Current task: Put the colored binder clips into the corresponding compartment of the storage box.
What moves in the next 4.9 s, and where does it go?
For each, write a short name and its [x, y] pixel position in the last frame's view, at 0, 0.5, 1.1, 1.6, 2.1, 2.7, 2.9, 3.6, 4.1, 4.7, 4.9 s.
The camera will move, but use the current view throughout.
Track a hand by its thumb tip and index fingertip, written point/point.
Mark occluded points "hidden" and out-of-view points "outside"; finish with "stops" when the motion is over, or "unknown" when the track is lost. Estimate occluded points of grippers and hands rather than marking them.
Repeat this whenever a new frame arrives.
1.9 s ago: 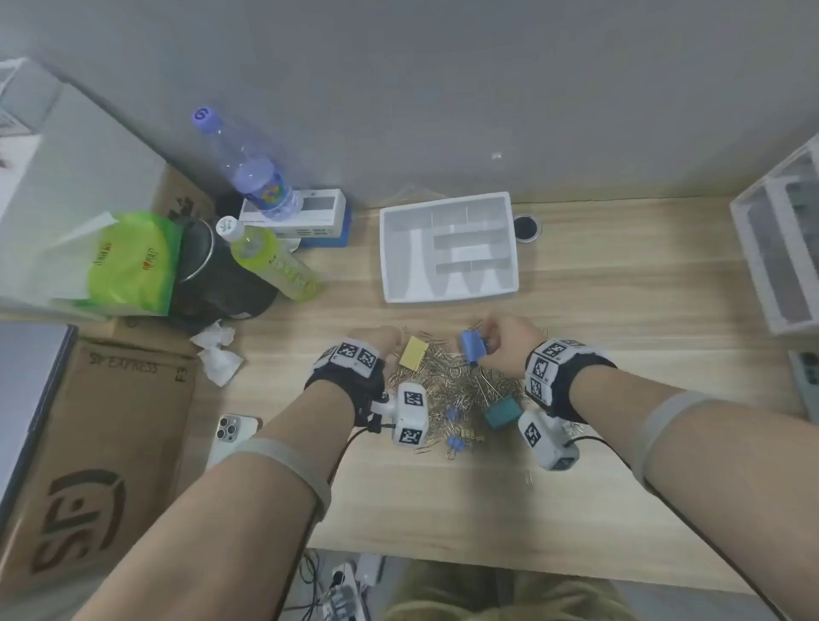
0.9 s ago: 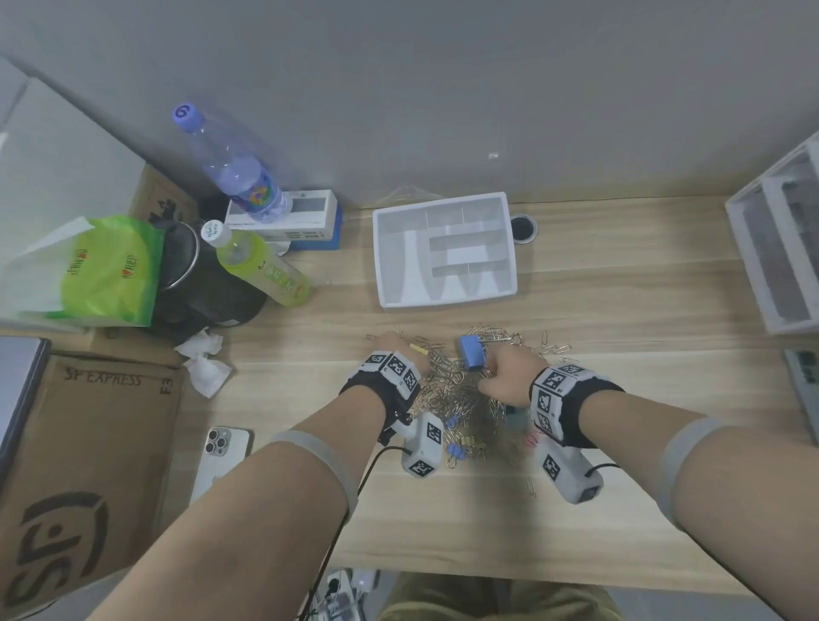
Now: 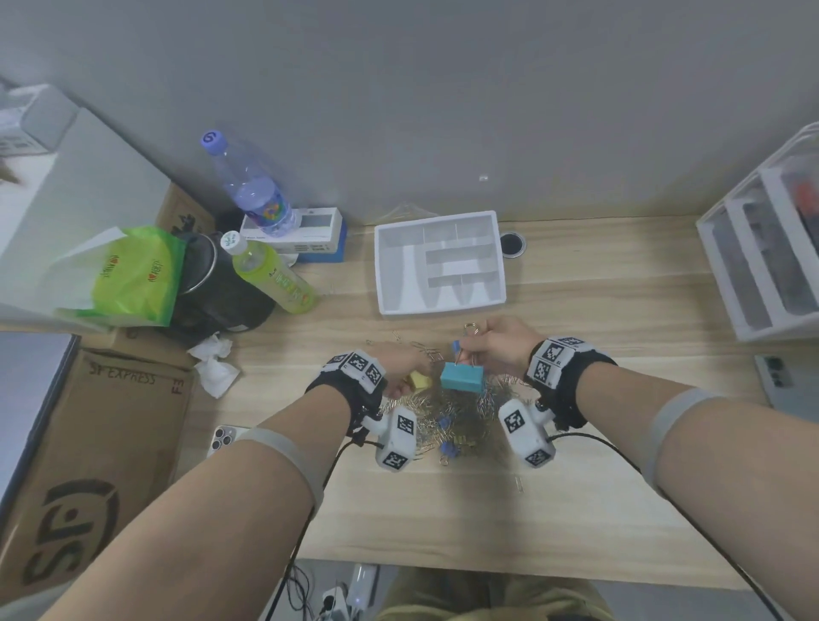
large yellow binder clip: [418, 380] [434, 380] [443, 387] [417, 383] [420, 376] [426, 319] [428, 299] [447, 253] [455, 255] stops
large teal binder clip: [462, 378] [449, 370] [432, 378] [408, 372] [410, 368] [408, 314] [415, 293] [438, 265] [451, 265] stops
large blue binder clip: [457, 348] [457, 348] [457, 348] [457, 348] [457, 358] [462, 319] [479, 282] [475, 249] stops
left hand: [426, 372]/[424, 378] [462, 343]/[460, 374] [442, 367]/[444, 370] [424, 350]/[417, 366] [436, 345]/[423, 359] [416, 293]/[417, 306] [419, 278]/[421, 282] [442, 234]/[444, 242] [444, 247]/[445, 249] [442, 256]/[446, 251] [462, 248]/[449, 249]
right hand: [460, 346]/[469, 339] [458, 341]/[473, 338] [452, 334]/[458, 334] [499, 368]/[480, 344] [485, 369]/[481, 361] [486, 307]/[486, 315] [494, 272]/[491, 282] [491, 247]/[499, 259] [489, 251]/[489, 267] [486, 246]/[481, 256] [482, 239]/[475, 246]

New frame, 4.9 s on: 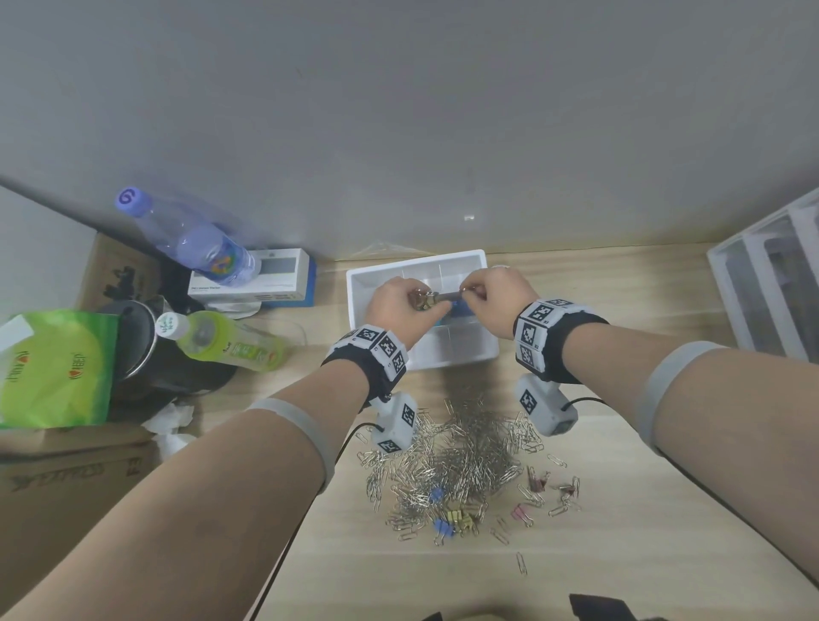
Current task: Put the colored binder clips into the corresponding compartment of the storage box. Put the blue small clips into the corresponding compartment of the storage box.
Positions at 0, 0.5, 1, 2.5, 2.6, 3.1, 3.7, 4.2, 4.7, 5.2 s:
small blue binder clip: [438, 493] [438, 493] [438, 493] [438, 493] [436, 492] [428, 488] [418, 482] [418, 478] [418, 474] [401, 498]
small blue binder clip: [443, 526] [443, 526] [443, 526] [443, 526] [443, 526] [438, 527] [440, 499] [441, 476] [420, 473] [401, 495]
left hand: [447, 301]/[433, 299] [449, 281]/[433, 288] [422, 296]/[423, 291] [436, 480]/[429, 475] [440, 497]/[430, 492] [430, 497]/[433, 492] [416, 475]/[413, 494] [414, 483]/[436, 479] [422, 474]/[431, 481] [420, 472]/[408, 496]
right hand: [471, 290]/[462, 295] [470, 290]/[468, 276] [488, 309]/[484, 279] [485, 440]/[480, 438] [484, 447]/[478, 446] [444, 551]/[446, 526] [439, 518]/[444, 518] [442, 477]/[445, 477] [458, 474]/[454, 476] [470, 542]/[446, 513]

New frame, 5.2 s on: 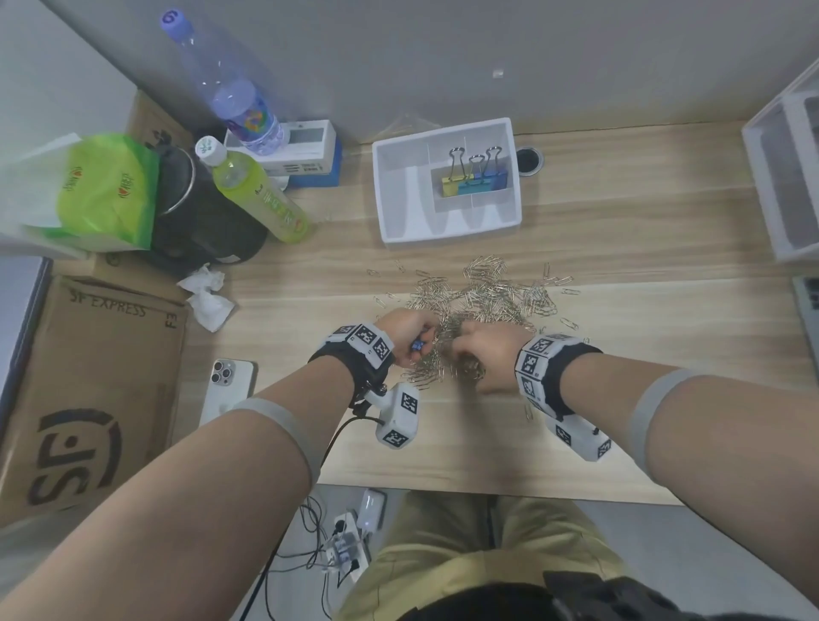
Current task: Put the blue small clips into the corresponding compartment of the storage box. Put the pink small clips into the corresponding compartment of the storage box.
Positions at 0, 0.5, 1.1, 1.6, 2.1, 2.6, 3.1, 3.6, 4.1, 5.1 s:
small blue binder clip: [417, 344] [425, 331] [443, 267] [456, 220] [445, 226] stops
small blue binder clip: [417, 347] [425, 333] [445, 269] [459, 221] [461, 223] stops
small yellow binder clips: hidden [479, 349] [498, 213] stops
small pink binder clips: [539, 364] [539, 364] [539, 364] [539, 364] [539, 364] [542, 355] [546, 347] [549, 338] [551, 324] [504, 301]
left hand: [436, 325]/[425, 336] [437, 313]/[431, 321] [442, 215]/[444, 215] [461, 217]/[452, 209] [460, 218]/[454, 214] [488, 319]/[490, 314] [549, 378]/[539, 359] [528, 356]/[540, 351] [519, 330]/[527, 333] [498, 282]/[493, 296]
right hand: [480, 386]/[459, 364] [477, 349]/[479, 348] [501, 212]/[503, 213] [492, 212]/[489, 217] [527, 223]/[516, 225] [551, 329]/[549, 318] [585, 352]/[557, 322] [569, 356]/[555, 348] [556, 339]/[549, 330] [518, 314]/[497, 296]

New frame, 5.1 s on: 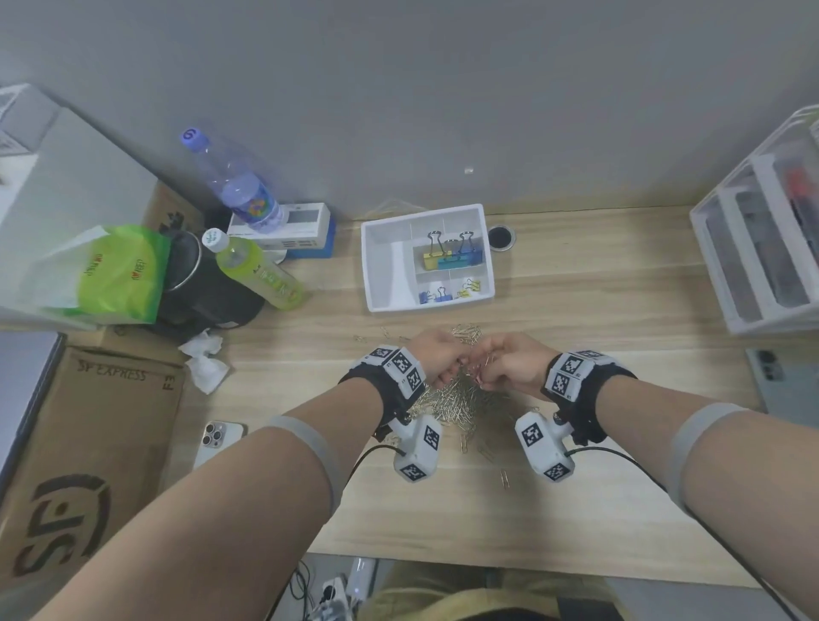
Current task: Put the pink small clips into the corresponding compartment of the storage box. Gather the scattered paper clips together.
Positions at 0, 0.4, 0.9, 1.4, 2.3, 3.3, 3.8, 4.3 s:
small pink binder clips: [480, 369] [475, 355] [480, 248] [430, 223] [428, 239] stops
left hand: [472, 354]/[468, 366] [468, 350]/[469, 358] [428, 320]/[427, 329] [414, 336]/[408, 352] [401, 321]/[398, 335] [436, 380]/[424, 349] [381, 370]/[361, 351] [415, 404]/[408, 365]
right hand: [490, 385]/[470, 366] [477, 357]/[469, 351] [476, 243]/[474, 241] [414, 208]/[420, 210] [437, 204]/[436, 208] [448, 369]/[440, 341] [502, 352]/[507, 327] [497, 395]/[482, 360]

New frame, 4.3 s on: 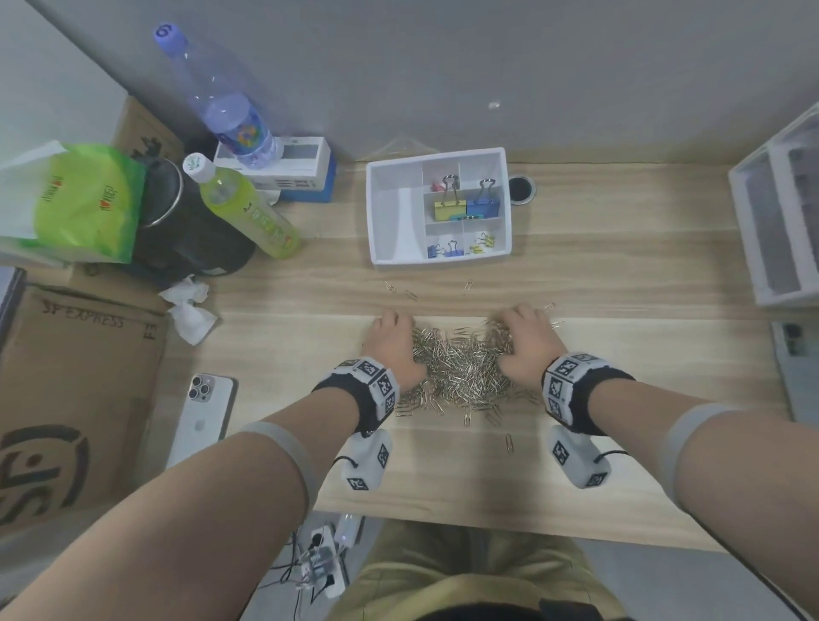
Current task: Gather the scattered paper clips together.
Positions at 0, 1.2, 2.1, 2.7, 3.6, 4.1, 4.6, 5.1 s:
left hand: [418, 364]/[412, 323] [420, 355]/[411, 318] [415, 325]/[420, 318] [371, 418]/[353, 363] [399, 379]/[391, 348] [403, 378]/[403, 351] [417, 440]/[422, 440] [403, 379]/[408, 388]
right hand: [507, 359]/[492, 321] [498, 348]/[496, 315] [470, 321]/[466, 320] [573, 425]/[573, 342] [554, 363]/[559, 369] [509, 377]/[509, 387] [507, 447]/[500, 461] [497, 339]/[495, 342]

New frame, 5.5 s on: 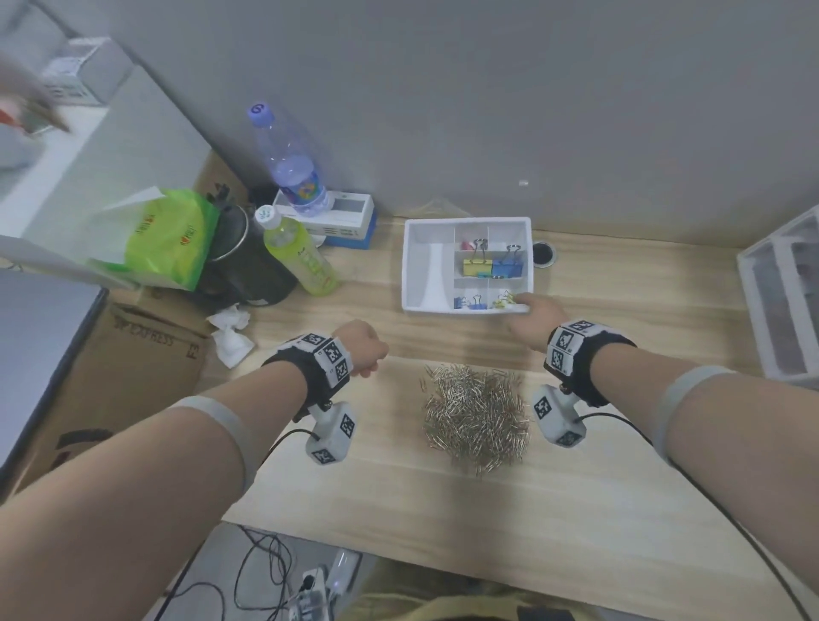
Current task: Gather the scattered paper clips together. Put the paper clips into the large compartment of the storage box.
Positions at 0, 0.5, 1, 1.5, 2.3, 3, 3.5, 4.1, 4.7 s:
white compartment storage box: [467, 266] [442, 276] [390, 342] [385, 375] [394, 384] [397, 383] [399, 379] [400, 377] [389, 383]
pile of silver paper clips: [475, 416] [475, 416] [475, 416] [475, 416] [473, 430] [476, 440] [466, 449] stops
handful of silver paper clips: hidden hidden hidden hidden hidden [473, 402] [485, 392] [421, 409] [388, 427]
left hand: [379, 351]/[379, 362] [377, 303]/[372, 293] [356, 334]/[348, 310] [326, 375]/[326, 370] [345, 403]/[338, 392] [349, 399]/[342, 391] [352, 404]/[346, 394] [350, 402]/[342, 386] [336, 396]/[328, 384]
right hand: [509, 320]/[513, 297] [496, 308]/[497, 309] [454, 351]/[449, 350] [479, 398]/[482, 351] [463, 441]/[462, 377] [472, 415]/[462, 389] [480, 404]/[474, 395] [414, 422]/[405, 417] [476, 440]/[477, 357]

